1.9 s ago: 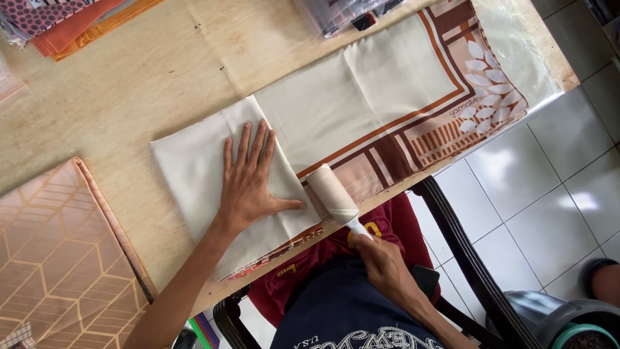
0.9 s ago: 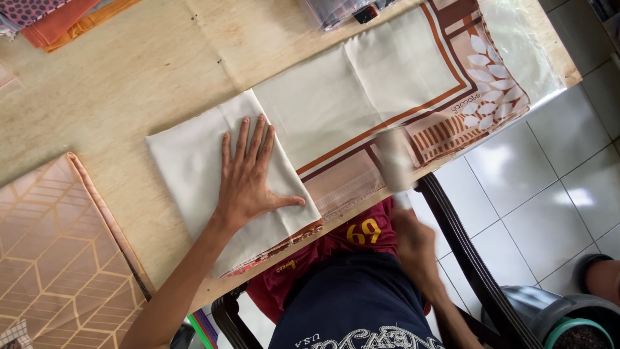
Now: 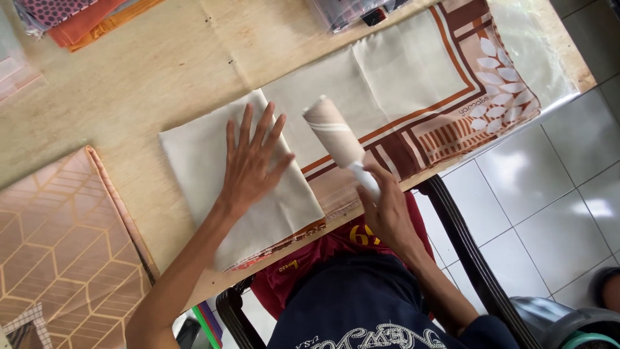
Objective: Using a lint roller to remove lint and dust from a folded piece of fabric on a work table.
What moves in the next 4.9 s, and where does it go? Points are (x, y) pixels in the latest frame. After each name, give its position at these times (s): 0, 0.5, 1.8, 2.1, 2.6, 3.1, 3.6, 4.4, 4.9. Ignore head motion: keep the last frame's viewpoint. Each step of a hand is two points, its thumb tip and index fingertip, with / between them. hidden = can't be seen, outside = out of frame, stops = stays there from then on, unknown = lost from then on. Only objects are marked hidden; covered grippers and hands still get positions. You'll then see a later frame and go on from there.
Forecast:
lint roller with white handle: (340, 141) (314, 131) (349, 88) (296, 102) (304, 96) (374, 60) (370, 75) (385, 83) (369, 97)
left hand: (293, 155)/(286, 116) (289, 112)/(287, 79) (247, 101)/(253, 68) stops
right hand: (362, 189)/(366, 168) (334, 177)/(332, 158) (355, 135)/(359, 122) (316, 138)/(316, 128) (323, 136)/(324, 128) (380, 105)/(386, 97) (373, 119)/(377, 109) (391, 127)/(396, 118) (373, 143)/(378, 132)

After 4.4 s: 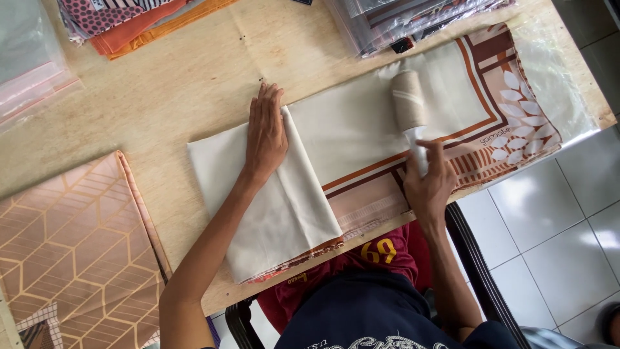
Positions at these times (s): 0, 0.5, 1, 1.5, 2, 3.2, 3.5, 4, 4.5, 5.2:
lint roller with white handle: (411, 110) (393, 121) (353, 150) (449, 134) (303, 131) (305, 151) (266, 92) (194, 152) (156, 162) (83, 185)
cream scarf with brown leaf-patterned border: (372, 147) (372, 147) (372, 147) (372, 147) (372, 147) (372, 147) (372, 147) (372, 147) (370, 150) (330, 177)
left hand: (277, 118)/(283, 91) (276, 119)/(283, 91) (277, 118)/(283, 92) (276, 116)/(285, 94) (248, 231)/(217, 205) (353, 274)/(351, 229) (347, 283)/(344, 236) (293, 269)/(285, 238) (240, 251)/(229, 261) (178, 286)/(183, 292)
right hand: (413, 152)/(419, 144) (394, 166)/(400, 156) (368, 195)/(371, 187) (435, 188)/(436, 173) (331, 157)/(331, 158) (333, 146)/(328, 137) (297, 96)/(292, 83) (220, 144)/(218, 129) (193, 159)/(195, 152) (134, 167)/(145, 158)

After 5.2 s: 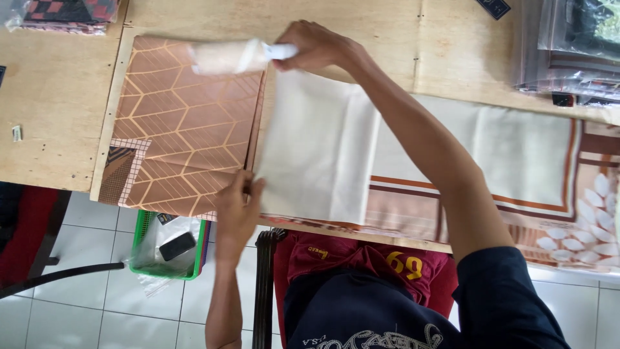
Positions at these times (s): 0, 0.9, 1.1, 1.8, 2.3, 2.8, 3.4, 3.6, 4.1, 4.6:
lint roller with white handle: (238, 56) hidden hidden (417, 69) (412, 77) (369, 154) (372, 99) (355, 123) (374, 112) (344, 216)
cream scarf with brown leaf-patterned border: (438, 170) (455, 184) (461, 182) (450, 168) (451, 170) stops
left hand: (262, 180)/(260, 188) (356, 206)/(365, 198) (378, 213)/(401, 206) (421, 221)/(434, 215) (423, 223)/(432, 224) (402, 258)/(432, 215) (394, 265)/(433, 222) (393, 267)/(433, 223) (395, 101)/(396, 107) (386, 125)/(395, 112)

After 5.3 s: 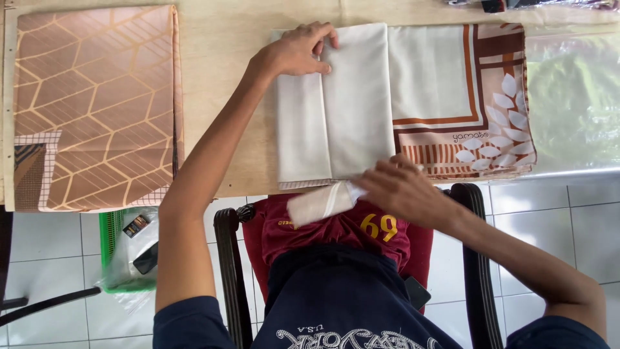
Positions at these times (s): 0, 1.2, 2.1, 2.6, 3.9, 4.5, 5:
lint roller with white handle: (325, 202) (388, 127) (423, 150) (469, 148) (436, 164) (416, 165) (449, 159)
left hand: (326, 71)/(332, 51) (370, 66)/(377, 53) (387, 113)/(390, 90) (390, 132)/(400, 92) stops
right hand: (365, 196)/(346, 179) (422, 136)/(421, 127) (424, 203)/(426, 194) (456, 195)/(448, 184) (436, 210)/(422, 202) (423, 212)/(405, 206) (441, 209)/(429, 200)

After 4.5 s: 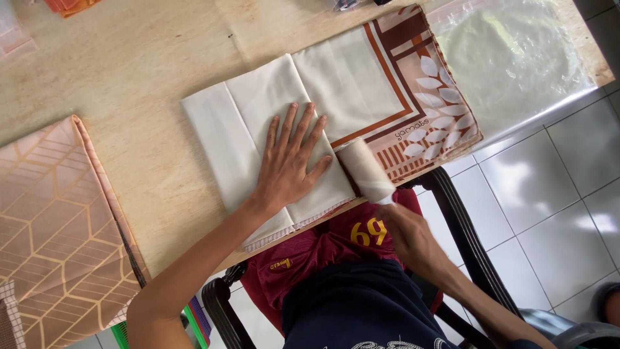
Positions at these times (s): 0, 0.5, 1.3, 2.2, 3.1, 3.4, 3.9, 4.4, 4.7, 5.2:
lint roller with white handle: (369, 176) (398, 159) (370, 177) (414, 149) (313, 88) (395, 36) (324, 81) (494, 51) (445, 117) (367, 172)
left hand: (331, 159)/(326, 117) (331, 159)/(325, 118) (332, 159)/(325, 118) (330, 158)/(324, 117) (293, 121)/(268, 76) (292, 120)/(268, 76) (292, 121)/(270, 74) (290, 117)/(263, 71) (293, 82)/(276, 59) (346, 94)/(339, 54)
right hand: (392, 220)/(373, 221) (408, 211)/(393, 206) (396, 219)/(375, 222) (422, 198)/(409, 193) (332, 122)/(335, 111) (399, 72)/(403, 65) (342, 117)/(345, 109) (451, 105)/(485, 101) (416, 164)/(416, 167) (387, 210)/(391, 201)

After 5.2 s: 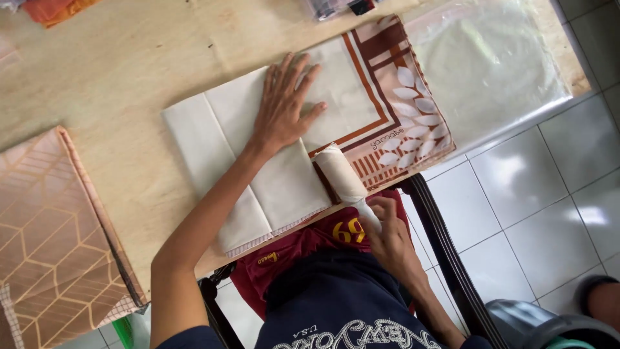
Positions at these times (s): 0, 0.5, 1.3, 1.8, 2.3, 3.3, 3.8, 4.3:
lint roller with white handle: (345, 181) (442, 139) (406, 141) (365, 160) (430, 136) (356, 163) (429, 143) (498, 127)
left hand: (325, 104)/(318, 65) (324, 104)/(319, 67) (324, 107)/(317, 69) (317, 99)/(316, 70) (311, 99)/(314, 71) (300, 89)/(310, 70) (302, 91)/(309, 72) (379, 81)/(425, 73)
right hand: (362, 219)/(367, 209) (438, 181)/(449, 177) (414, 179)/(419, 169) (377, 203)/(383, 190) (421, 178)/(432, 163) (365, 212)/(368, 195) (418, 186)/(437, 171) (449, 160)/(464, 157)

